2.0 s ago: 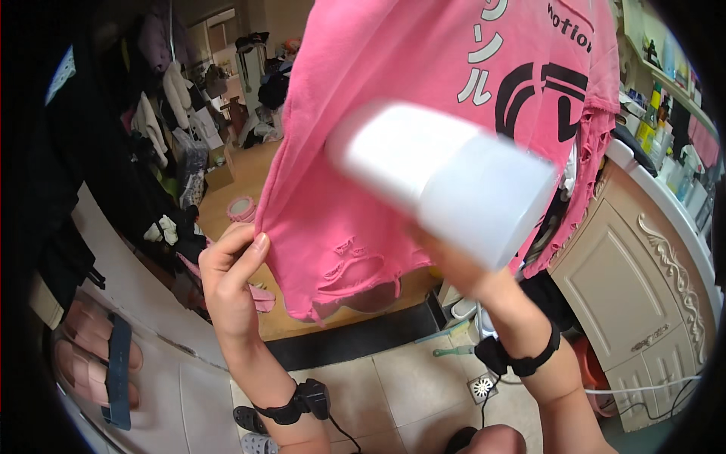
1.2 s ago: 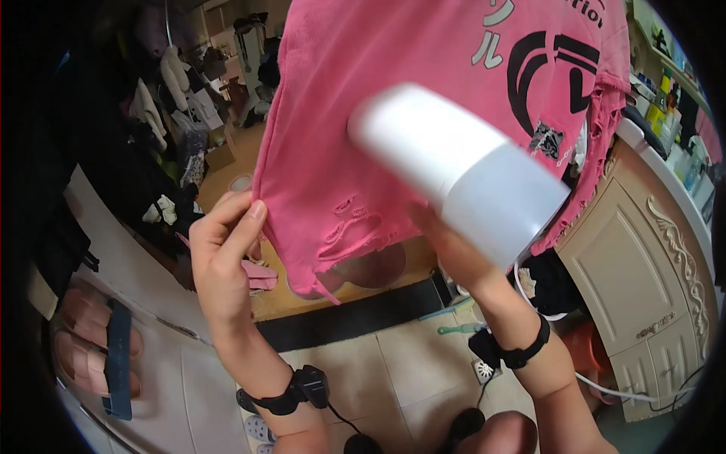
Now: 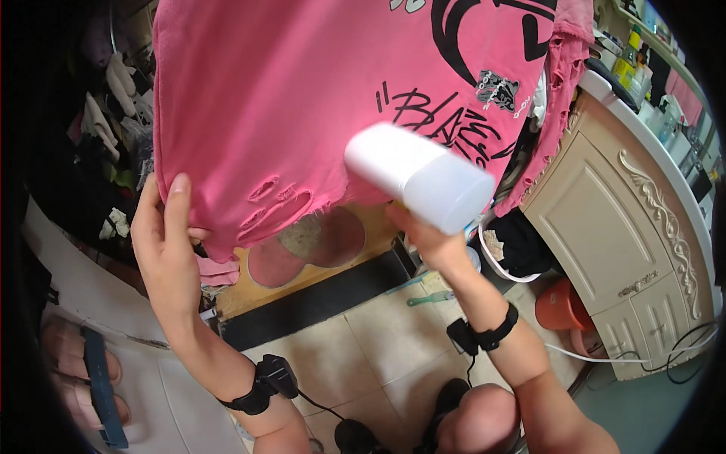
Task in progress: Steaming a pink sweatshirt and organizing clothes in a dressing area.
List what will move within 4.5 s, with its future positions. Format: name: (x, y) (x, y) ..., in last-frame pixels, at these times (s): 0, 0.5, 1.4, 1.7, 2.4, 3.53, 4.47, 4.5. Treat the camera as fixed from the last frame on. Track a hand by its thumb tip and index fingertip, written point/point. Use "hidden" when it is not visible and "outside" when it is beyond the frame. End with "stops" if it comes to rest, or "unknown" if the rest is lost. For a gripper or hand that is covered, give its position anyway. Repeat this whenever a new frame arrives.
pink printed sweatshirt: (346, 91) (332, 102) (330, 90) (323, 80) (325, 100) (344, 76) outside outside
white handheld garment steamer: (422, 179) (399, 205) (449, 172) (437, 126) (482, 164) (536, 144) (695, 111) hidden
left hand: (178, 178)/(183, 170) (214, 187)/(193, 174) (115, 160)/(114, 159) (117, 165)/(117, 168) (103, 164)/(102, 166) (121, 170)/(122, 176) (166, 227)/(176, 222) (151, 214)/(163, 212)
right hand: (393, 204)/(399, 188) (385, 228)/(392, 203) (454, 188)/(460, 171) (430, 162)/(441, 148) (466, 195)/(475, 176) (497, 167)/(498, 159) unknown

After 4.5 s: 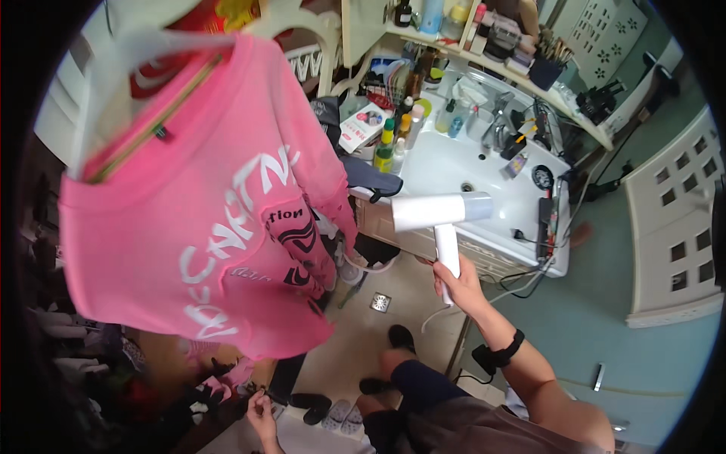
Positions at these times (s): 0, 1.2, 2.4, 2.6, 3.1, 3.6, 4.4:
pink printed sweatshirt: (213, 210) (234, 227) (294, 249) (252, 319) (136, 301) (103, 223) (113, 182)
left hand: (263, 399)/(259, 394) (102, 261)/(100, 268) (138, 358)/(137, 357) (120, 346)/(117, 338) (87, 319)/(84, 315) (63, 243)/(63, 245) (82, 193)/(85, 189)
right hand: (433, 265)/(436, 262) (367, 156)/(371, 145) (309, 158)/(317, 174) (272, 288)/(287, 279) (138, 256)/(136, 246) (103, 172)/(111, 162) (116, 182)/(117, 175)

